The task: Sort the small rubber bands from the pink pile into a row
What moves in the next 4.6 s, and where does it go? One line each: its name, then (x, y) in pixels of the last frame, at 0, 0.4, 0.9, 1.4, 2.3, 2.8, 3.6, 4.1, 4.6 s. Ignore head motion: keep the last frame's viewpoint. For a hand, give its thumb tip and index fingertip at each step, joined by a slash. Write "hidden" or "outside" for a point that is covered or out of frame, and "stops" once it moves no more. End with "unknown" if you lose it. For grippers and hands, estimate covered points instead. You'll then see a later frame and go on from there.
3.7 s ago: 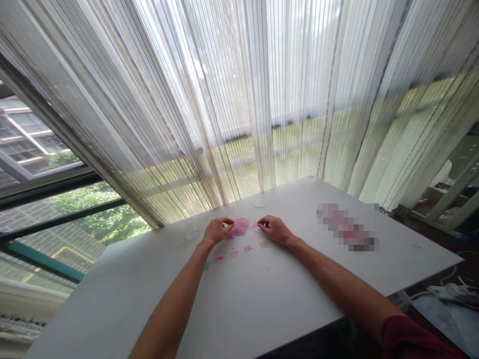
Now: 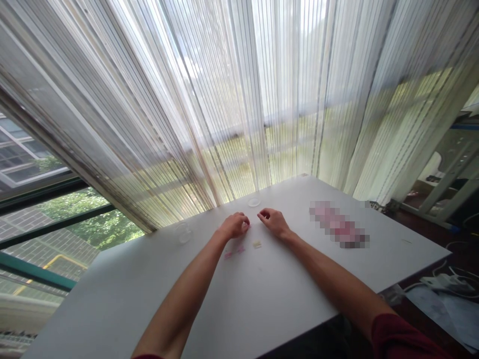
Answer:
small yellow rubber band: hidden hidden (241, 265) (242, 268) (246, 269) (246, 266) (255, 241) (261, 242) (261, 243)
left hand: (248, 227)/(250, 227) (238, 228)/(238, 228) (239, 265)/(241, 265) (240, 271)/(242, 270) (238, 272)/(240, 270) stops
right hand: (259, 215)/(258, 217) (253, 222)/(253, 225) (243, 265)/(244, 269) (245, 267)/(245, 270) (248, 268)/(246, 269) (249, 267)/(246, 269) (257, 241)/(255, 243) (264, 243)/(263, 244) (265, 245)/(263, 246)

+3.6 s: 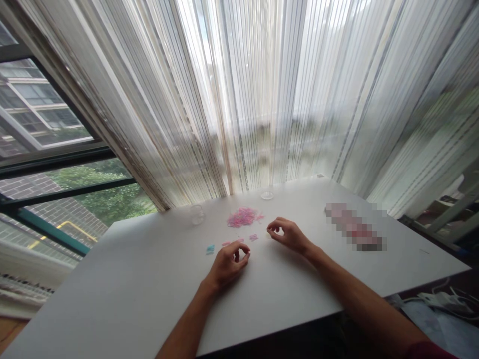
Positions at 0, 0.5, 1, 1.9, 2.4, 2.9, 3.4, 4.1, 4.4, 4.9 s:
small yellow rubber band: hidden hidden hidden hidden hidden hidden (234, 222) (249, 256) stops
left hand: (248, 255)/(249, 255) (246, 255)/(249, 256) (246, 255)/(249, 255) (236, 229)/(239, 227) (224, 221)/(226, 221) (224, 218)/(225, 218) (234, 219)/(233, 219) (245, 259)/(247, 257) stops
right hand: (270, 232)/(268, 233) (276, 234)/(274, 236) (276, 236)/(274, 238) (273, 222)/(272, 224) (273, 217)/(273, 220) (273, 216)/(272, 220) (273, 216)/(271, 220) (252, 257)/(250, 257) (252, 258)/(252, 257) (254, 259)/(257, 259)

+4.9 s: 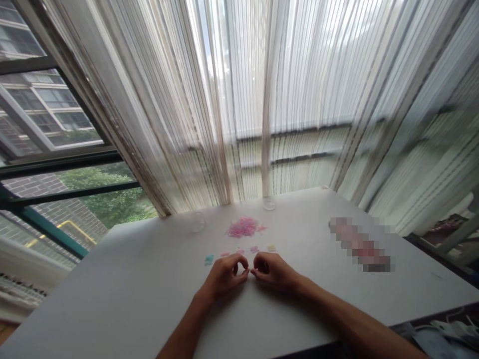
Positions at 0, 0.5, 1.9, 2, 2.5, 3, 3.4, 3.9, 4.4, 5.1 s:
small yellow rubber band: (250, 270) (252, 268) (250, 262) (250, 262) (250, 262) (252, 264) (253, 263) (253, 259) (265, 239) (271, 246)
right hand: (253, 272)/(257, 272) (255, 269)/(255, 270) (254, 265)/(254, 267) (254, 266)/(254, 267) (254, 265)/(254, 267) (255, 266)/(254, 266) (255, 265)/(254, 266) (255, 261)/(253, 257) (267, 240)/(265, 243) (274, 246)/(271, 249)

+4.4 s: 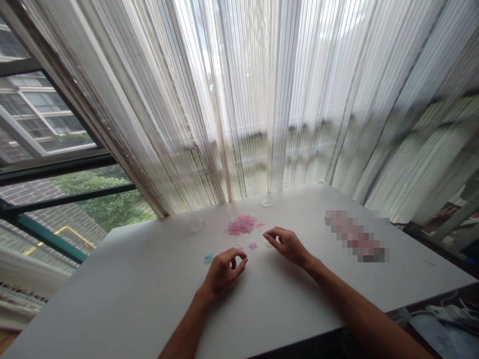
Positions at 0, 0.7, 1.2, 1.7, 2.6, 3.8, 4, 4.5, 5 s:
small yellow rubber band: (263, 235) (270, 242) (270, 242) (272, 243) hidden hidden hidden hidden hidden
left hand: (246, 261)/(246, 261) (246, 262)/(248, 262) (246, 262)/(248, 263) (245, 261)/(247, 262) (245, 262)/(247, 263) (229, 222)/(232, 220) stops
right hand: (265, 236)/(264, 239) (273, 242)/(270, 245) (276, 245)/(271, 243) (277, 243)/(274, 244) (277, 246)/(276, 247) (271, 247)/(267, 242) (271, 245)/(268, 241) (271, 241)/(268, 239) (272, 239)/(269, 239)

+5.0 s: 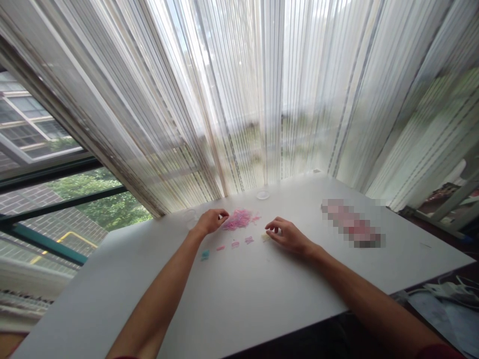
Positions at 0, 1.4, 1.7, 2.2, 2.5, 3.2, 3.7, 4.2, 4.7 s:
small pink rubber band: hidden hidden hidden (226, 223) (237, 230) (248, 256) stops
left hand: (227, 218)/(228, 219) (225, 222)/(226, 220) (227, 227)/(228, 226) (225, 223)/(226, 224) (236, 232)/(236, 232) (247, 258)/(248, 258) (233, 242)/(234, 241) (227, 233)/(226, 236) (226, 226)/(225, 228)
right hand: (268, 232)/(266, 232) (269, 231)/(266, 232) (269, 231)/(266, 232) (269, 230)/(266, 232) (266, 233)/(263, 233) (252, 261)/(251, 259) (254, 254)/(254, 257) stops

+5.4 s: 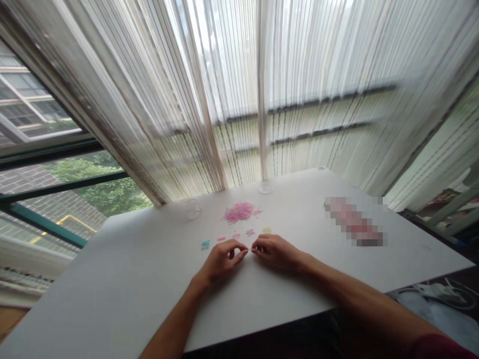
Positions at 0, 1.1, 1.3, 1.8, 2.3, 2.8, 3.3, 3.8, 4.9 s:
small pink rubber band: (250, 250) (248, 251) (249, 251) (249, 253) (250, 253) (243, 253) (220, 240) stops
left hand: (246, 252)/(248, 252) (244, 251)/(247, 252) (244, 252)/(247, 250) (244, 254)/(246, 254) (245, 255)/(249, 254) (240, 253)/(240, 254) (216, 242)/(216, 242) (217, 243)/(218, 242) (220, 231)/(223, 227)
right hand: (253, 251)/(252, 253) (254, 251)/(251, 251) (254, 251)/(252, 252) (255, 253)/(253, 253) (255, 253)/(253, 254) (254, 252)/(251, 254) (254, 251)/(253, 253) (255, 250)/(252, 253) (269, 219)/(268, 222)

